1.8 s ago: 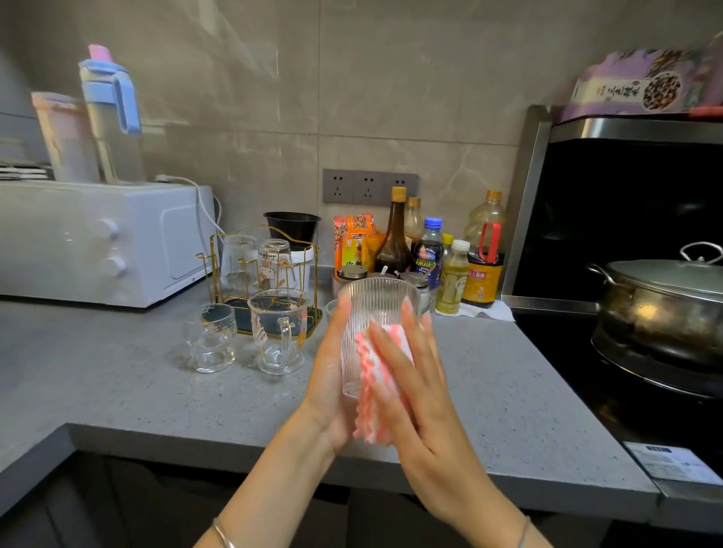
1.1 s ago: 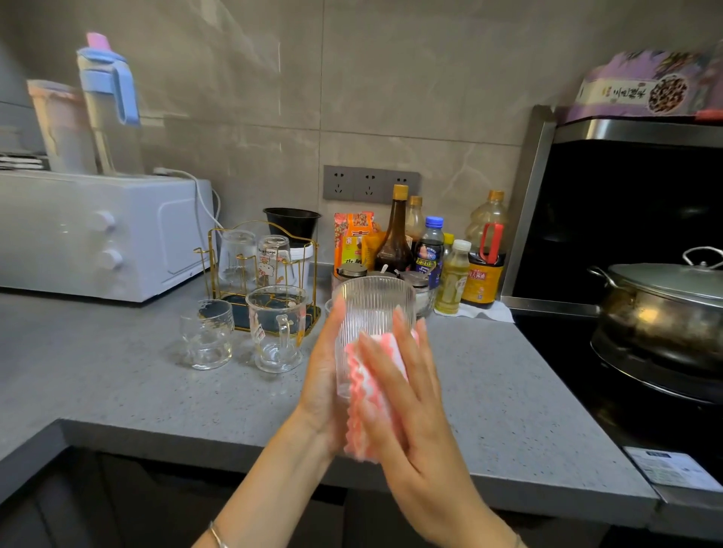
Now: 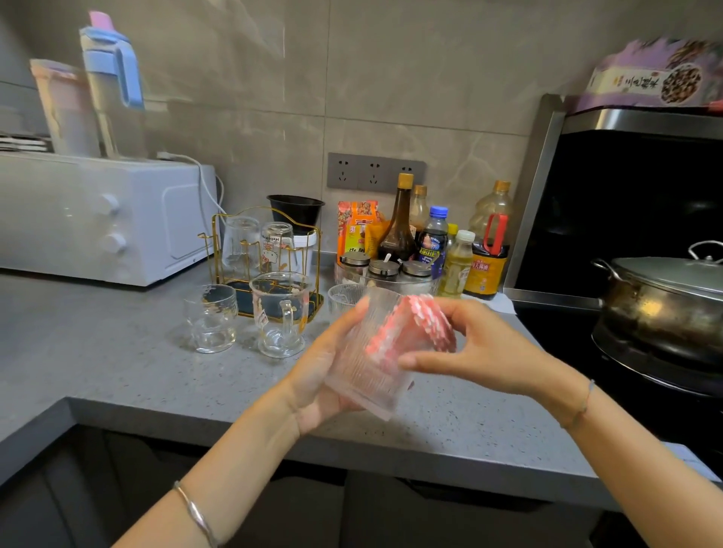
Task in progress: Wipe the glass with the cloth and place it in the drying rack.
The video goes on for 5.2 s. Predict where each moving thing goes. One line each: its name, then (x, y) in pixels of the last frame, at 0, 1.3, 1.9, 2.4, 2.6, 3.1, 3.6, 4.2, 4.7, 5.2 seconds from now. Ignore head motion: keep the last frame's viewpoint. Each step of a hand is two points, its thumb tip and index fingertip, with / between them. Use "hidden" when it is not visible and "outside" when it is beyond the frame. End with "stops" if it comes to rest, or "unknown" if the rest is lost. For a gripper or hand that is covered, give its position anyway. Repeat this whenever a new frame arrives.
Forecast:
ribbed clear glass tumbler: (378, 353) (411, 346) (395, 367) (398, 347) (397, 342) (409, 326) (409, 334) (413, 323) (405, 339) (413, 323)
pink and white striped cloth: (413, 325) (421, 343) (401, 353) (403, 366) (409, 357) (415, 335) (419, 344) (417, 338) (412, 332) (418, 339)
left hand: (379, 311)/(409, 325) (389, 308)/(399, 308) (377, 336)/(370, 331) (360, 299)/(386, 320) (379, 301)/(377, 304) (371, 279)/(385, 279) (381, 304)/(386, 290) (378, 277)/(401, 292) (383, 312)/(381, 292) (372, 281)/(389, 297)
right hand: (397, 356)/(391, 333) (394, 372)/(382, 330) (384, 375)/(365, 345) (374, 386)/(359, 355) (379, 389)/(363, 347) (394, 360)/(387, 319) (387, 376)/(377, 326) (389, 364)/(379, 328) (394, 359)/(378, 317) (388, 363)/(381, 322)

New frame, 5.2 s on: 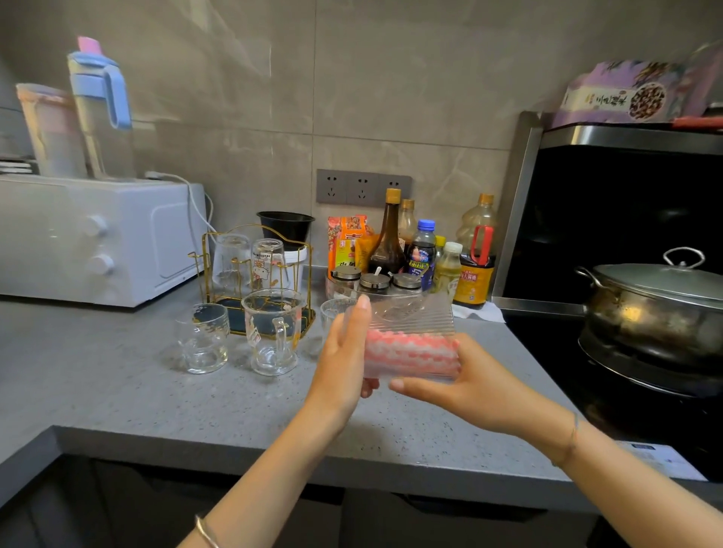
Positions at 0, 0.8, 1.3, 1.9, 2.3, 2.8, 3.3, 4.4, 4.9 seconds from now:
ribbed clear glass tumbler: (406, 338) (415, 346) (415, 361) (409, 368) (395, 361) (389, 337) (377, 313) (379, 317) (369, 370)
pink and white striped cloth: (411, 354) (422, 356) (419, 351) (438, 349) (462, 318) (415, 329) (385, 372) (375, 380) (437, 337)
left hand: (365, 298)/(382, 312) (387, 302)/(390, 311) (400, 360)/(386, 322) (401, 339)/(427, 358) (389, 338)/(403, 335) (368, 291)/(380, 303) (368, 279)/(421, 321) (353, 275)/(409, 320) (363, 339)/(388, 356)
right hand: (383, 379)/(375, 339) (395, 371)/(386, 347) (416, 381)/(390, 341) (427, 344)/(416, 328) (461, 289)/(442, 288) (403, 327)/(385, 297) (381, 379)/(373, 341) (370, 380)/(358, 341) (433, 319)/(421, 283)

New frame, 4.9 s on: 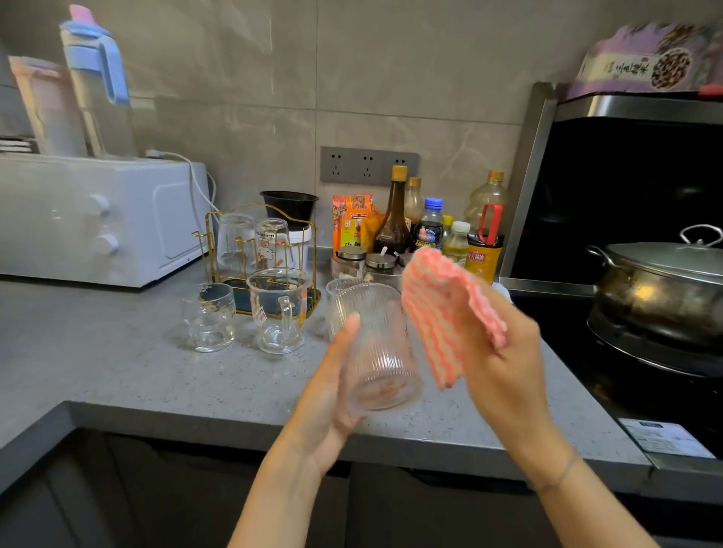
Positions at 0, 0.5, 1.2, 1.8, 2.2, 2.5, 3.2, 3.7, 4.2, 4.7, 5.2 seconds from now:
ribbed clear glass tumbler: (376, 347) (383, 388) (406, 359) (386, 338) (405, 349) (416, 330) (423, 337) (405, 330) (403, 336) (411, 334) (400, 326)
pink and white striped cloth: (447, 312) (404, 319) (430, 328) (411, 307) (445, 304) (446, 307) (459, 283) (447, 281) (432, 291) (440, 290) (445, 277)
left hand: (370, 315)/(396, 333) (378, 370)/(391, 351) (455, 417)/(401, 324) (424, 380)/(396, 324) (391, 340)/(447, 352) (465, 386)/(427, 309) (455, 367)/(437, 324) (390, 316)/(453, 331) (434, 361)/(426, 318) (449, 358)/(428, 312) (383, 300)/(458, 328)
right hand: (443, 294)/(431, 257) (391, 321)/(359, 318) (400, 300)/(413, 335) (392, 304)/(386, 299) (430, 273)/(417, 305) (433, 268)/(422, 309) (451, 258)/(426, 287) (441, 255)/(421, 285) (422, 261)/(407, 291) (423, 259)/(416, 294) (437, 248)/(419, 280)

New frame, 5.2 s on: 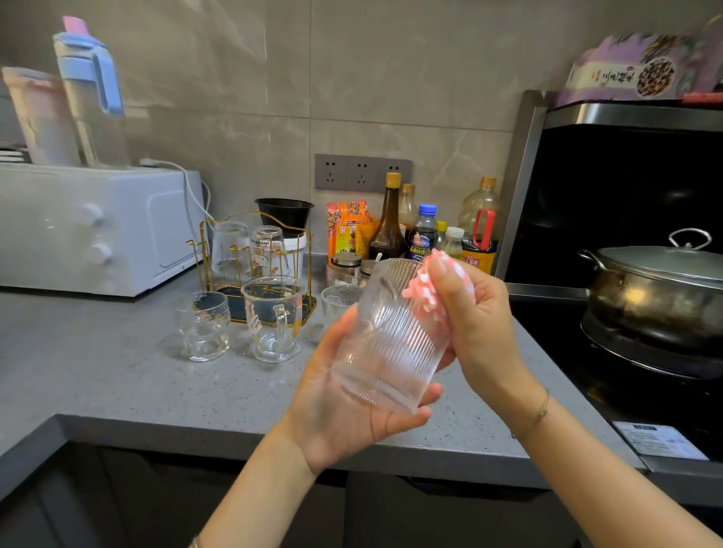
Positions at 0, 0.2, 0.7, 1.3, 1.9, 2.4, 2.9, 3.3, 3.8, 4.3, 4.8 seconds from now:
ribbed clear glass tumbler: (393, 334) (405, 339) (401, 332) (378, 344) (357, 292) (338, 195) (319, 202) (305, 233) (306, 255) stops
pink and white striped cloth: (437, 285) (435, 291) (461, 294) (429, 379) (432, 377) stops
left hand: (376, 309)/(451, 335) (440, 349)/(421, 317) (387, 309)/(449, 332) (358, 322)/(389, 336) (329, 270)/(373, 292) (273, 197)/(278, 204) (266, 216)/(269, 208) stops
right hand: (429, 256)/(411, 288) (427, 260)/(409, 289) (475, 249)/(440, 261) (435, 357)/(430, 371) (342, 326)/(379, 263) (338, 198)/(356, 169) (317, 193)/(330, 174) (298, 222)/(310, 207) (291, 238)/(311, 235) (292, 211)/(283, 211) (292, 224)/(279, 219)

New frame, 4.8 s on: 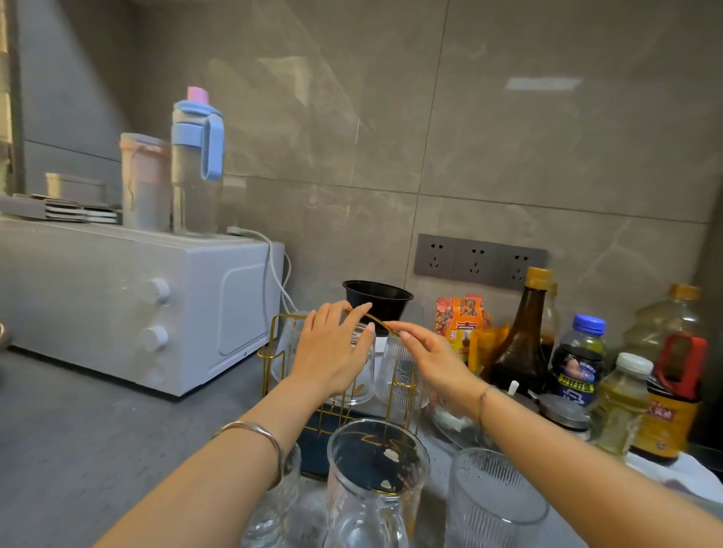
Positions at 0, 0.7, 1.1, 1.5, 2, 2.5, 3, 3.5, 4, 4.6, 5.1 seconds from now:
ribbed clear glass tumbler: (495, 508) (495, 508) (495, 508) (490, 524) outside outside outside outside outside outside outside
left hand: (367, 323)/(366, 297) (510, 533)/(494, 464) outside/(452, 490) outside/(440, 456) outside/(475, 510) outside outside outside outside outside outside
right hand: (401, 331)/(382, 321) (535, 457)/(518, 432) outside outside outside outside outside unknown

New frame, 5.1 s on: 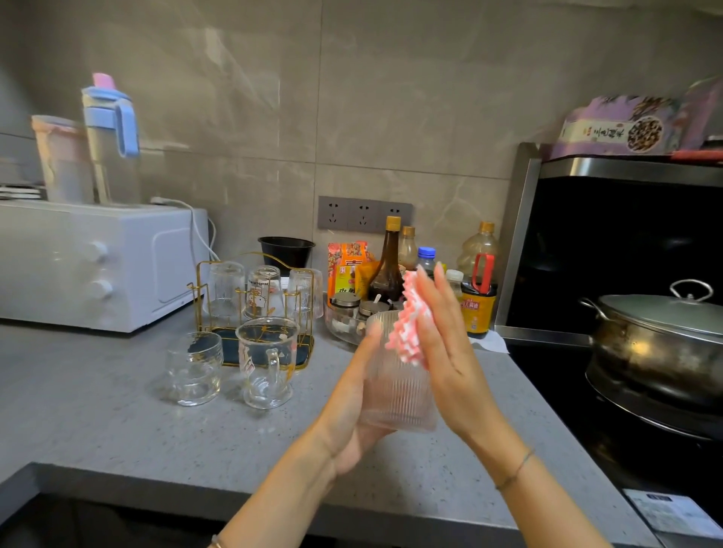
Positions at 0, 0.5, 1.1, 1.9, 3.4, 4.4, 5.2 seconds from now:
ribbed clear glass tumbler: (398, 372) (380, 344) (370, 344) (375, 357) (386, 367) (371, 378) (376, 375)
pink and white striped cloth: (410, 320) (381, 384) (379, 370) (387, 336) (394, 327) (379, 341) (385, 336)
left hand: (379, 321)/(418, 333) (359, 308)/(413, 329) (340, 305)/(396, 320) (364, 317)/(409, 331) (365, 327)/(410, 337) (339, 329)/(397, 341) (373, 335)/(407, 341)
right hand: (420, 311)/(418, 266) (378, 397)/(372, 337) (386, 381)/(376, 322) (394, 339)/(391, 292) (399, 326)/(399, 275) (389, 333)/(386, 286) (394, 330)/(393, 282)

